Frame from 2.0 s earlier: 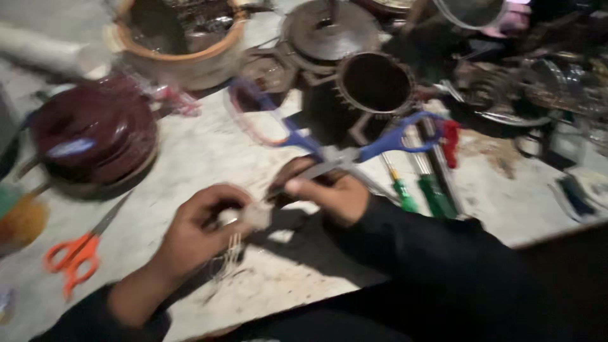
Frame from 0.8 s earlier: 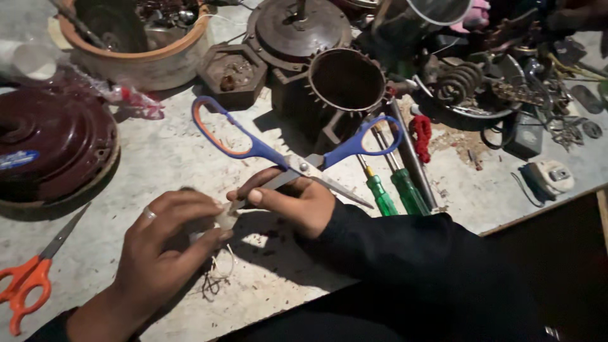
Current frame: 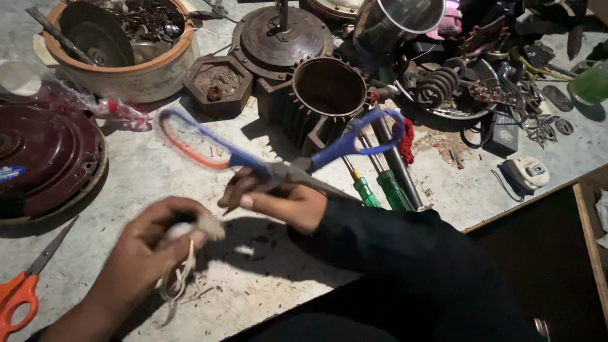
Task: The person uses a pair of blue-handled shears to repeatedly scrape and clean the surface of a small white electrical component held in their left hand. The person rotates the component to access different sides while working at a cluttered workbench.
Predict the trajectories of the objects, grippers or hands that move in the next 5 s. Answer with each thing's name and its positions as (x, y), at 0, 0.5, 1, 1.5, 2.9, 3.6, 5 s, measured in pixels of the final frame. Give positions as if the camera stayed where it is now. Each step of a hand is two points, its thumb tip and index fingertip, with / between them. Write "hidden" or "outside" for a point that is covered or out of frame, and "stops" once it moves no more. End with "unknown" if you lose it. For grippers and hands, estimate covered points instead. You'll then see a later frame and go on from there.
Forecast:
blue-handled shears: (283, 172) (235, 175) (238, 182) (233, 186) (230, 257) (234, 257) (225, 199)
small white electrical component with wires: (195, 231) (203, 215) (209, 214) (212, 221) (191, 261) (195, 262) (192, 198)
left hand: (200, 237)/(201, 215) (207, 232)/(201, 208) (210, 232)/(212, 207) (213, 237)/(212, 209) (203, 242)/(209, 244) (191, 227)/(221, 231) (207, 242)/(182, 179)
right hand: (249, 200)/(236, 198) (234, 205)/(226, 189) (226, 208)/(221, 203) (229, 213)/(226, 210) (246, 234)/(221, 221) (243, 236)/(225, 220) (245, 205)/(241, 187)

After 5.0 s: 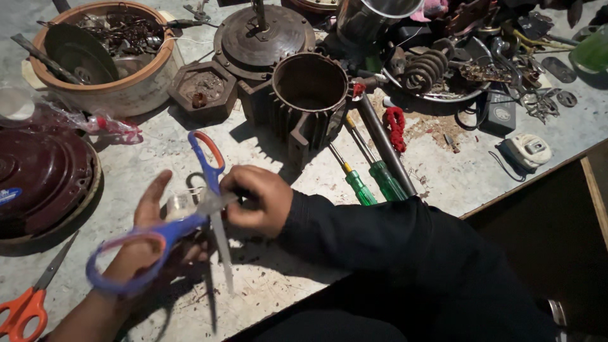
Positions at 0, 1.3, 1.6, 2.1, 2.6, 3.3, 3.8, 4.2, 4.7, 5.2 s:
blue-handled shears: (211, 205) (254, 142) (254, 138) (105, 41) (105, 34) (233, 126) (278, 122) (279, 127) (307, 121) (307, 121)
small white electrical component with wires: (182, 206) (146, 197) (152, 219) (168, 237) (171, 245) (202, 244) (222, 244) hidden hidden hidden
left hand: (199, 248)/(172, 188) (123, 199)/(146, 181) (138, 196)/(155, 192) (192, 232)/(194, 225) (191, 237)/(196, 222) (234, 253)/(237, 226) (218, 239)/(223, 230) (273, 254)/(274, 242) (154, 99)/(137, 84) (139, 58)/(126, 57)
right hand: (232, 209)/(227, 191) (260, 157)/(255, 155) (260, 150)/(256, 142) (131, 51)/(132, 26) (130, 24)/(129, 4) (234, 141)/(226, 136) (272, 144)/(259, 144) (275, 149)/(263, 150) (288, 141)/(281, 146) (289, 143)/(278, 137)

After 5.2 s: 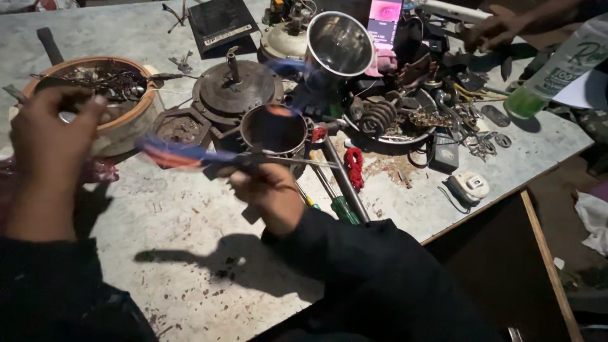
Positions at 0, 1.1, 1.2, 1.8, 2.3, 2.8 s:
blue-handled shears: (249, 159) (258, 220) (255, 223) (249, 210) (236, 186) (235, 185)
small white electrical component with wires: hidden (144, 242) (146, 258) (163, 255) (164, 253) (168, 251)
left hand: (102, 104)/(90, 102) (140, 208)/(153, 204) (153, 222)/(166, 217) (176, 230)/(183, 226) (172, 226)/(178, 220) (176, 228)/(178, 226)
right hand: (232, 179)/(223, 174) (198, 235)/(201, 226) (196, 238)/(200, 229) (193, 231)/(199, 216) (202, 211)/(193, 206) (201, 211)/(198, 214)

